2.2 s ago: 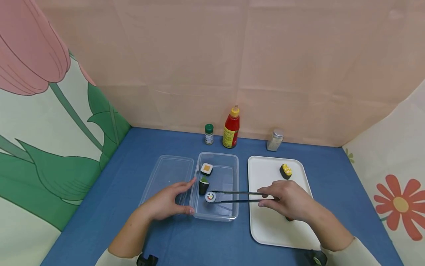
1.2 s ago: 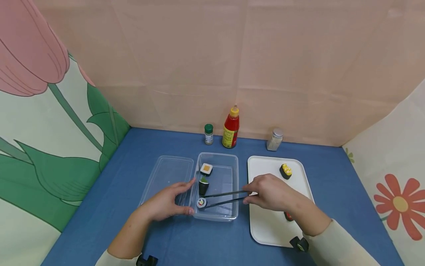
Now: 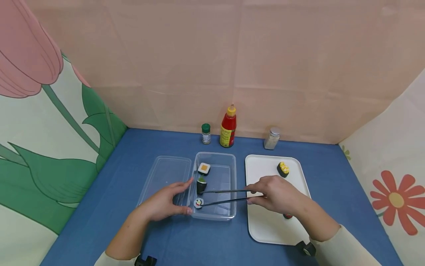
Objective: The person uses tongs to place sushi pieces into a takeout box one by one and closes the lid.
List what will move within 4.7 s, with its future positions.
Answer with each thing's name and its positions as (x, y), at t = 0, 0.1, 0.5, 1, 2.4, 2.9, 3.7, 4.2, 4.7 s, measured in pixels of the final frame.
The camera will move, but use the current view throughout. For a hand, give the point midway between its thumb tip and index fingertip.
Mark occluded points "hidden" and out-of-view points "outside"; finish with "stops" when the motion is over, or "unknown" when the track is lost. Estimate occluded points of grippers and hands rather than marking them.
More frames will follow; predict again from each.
metal tongs: (235, 195) (238, 195) (246, 195) (255, 194) (283, 187) (292, 184) (309, 184) (314, 186) (314, 188)
right hand: (243, 198) (246, 198) (255, 198) (265, 199) (294, 196) (302, 195) (316, 194) (321, 196) (321, 198)

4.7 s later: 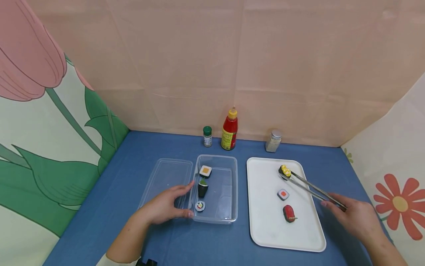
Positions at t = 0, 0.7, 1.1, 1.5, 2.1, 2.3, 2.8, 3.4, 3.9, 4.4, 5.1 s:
metal tongs: (316, 191) (313, 189) (307, 187) (301, 184) (289, 181) (284, 179) (273, 176) (262, 172) (254, 170) (247, 168) (240, 166)
yellow-topped gunkan sushi: (285, 172) (282, 171) (276, 169) (268, 167) (256, 166) (252, 164) (240, 163) (230, 163) (223, 166) (218, 171) (217, 172)
right hand: (324, 201) (323, 200) (318, 198) (312, 194) (301, 190) (296, 187) (285, 183) (274, 178) (265, 175) (258, 170) (248, 166)

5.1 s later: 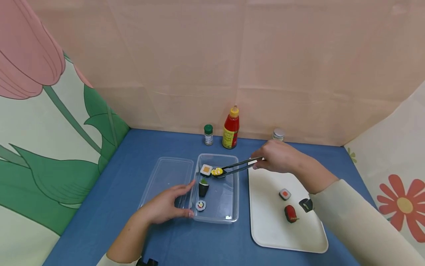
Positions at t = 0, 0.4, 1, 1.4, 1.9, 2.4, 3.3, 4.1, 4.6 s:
metal tongs: (242, 166) (241, 163) (245, 162) (251, 164) (261, 170) (267, 175) (284, 183) (302, 194) (312, 200)
right hand: (250, 166) (248, 163) (253, 163) (260, 167) (270, 173) (278, 179) (296, 190) (315, 204) (325, 209)

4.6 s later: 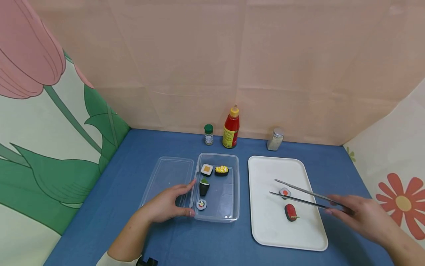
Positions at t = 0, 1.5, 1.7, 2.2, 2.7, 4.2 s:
metal tongs: (312, 199) (321, 202) (319, 201) (314, 198) (308, 194) (282, 183)
square sushi roll with red center: (285, 193) (283, 191) (282, 190) (277, 187) (271, 184) (246, 179)
right hand: (325, 207) (334, 212) (333, 210) (328, 208) (322, 203) (295, 190)

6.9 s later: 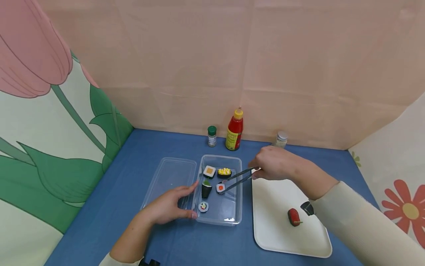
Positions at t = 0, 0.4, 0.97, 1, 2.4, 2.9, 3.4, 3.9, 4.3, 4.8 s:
metal tongs: (242, 177) (244, 176) (252, 178) (253, 178) (292, 193) (308, 201) (322, 213) (331, 218) (335, 222) (335, 220)
right hand: (248, 176) (250, 175) (261, 178) (262, 178) (303, 198) (320, 207) (333, 220) (343, 225) (347, 228) (347, 226)

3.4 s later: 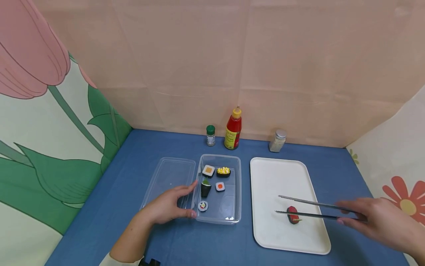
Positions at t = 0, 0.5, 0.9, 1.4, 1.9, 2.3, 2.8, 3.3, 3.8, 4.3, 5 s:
metal tongs: (321, 211) (330, 216) (334, 219) (333, 218) (326, 210) (316, 200) (309, 195) (299, 187) (290, 180) (275, 178) (254, 183)
red-topped gunkan sushi: (293, 215) (293, 215) (295, 216) (295, 215) (290, 209) (282, 201) (276, 197) (267, 191) (258, 186) (244, 185) (229, 192)
right hand: (331, 218) (342, 223) (346, 225) (345, 223) (339, 215) (328, 205) (319, 200) (311, 190) (303, 183) (287, 181) (264, 186)

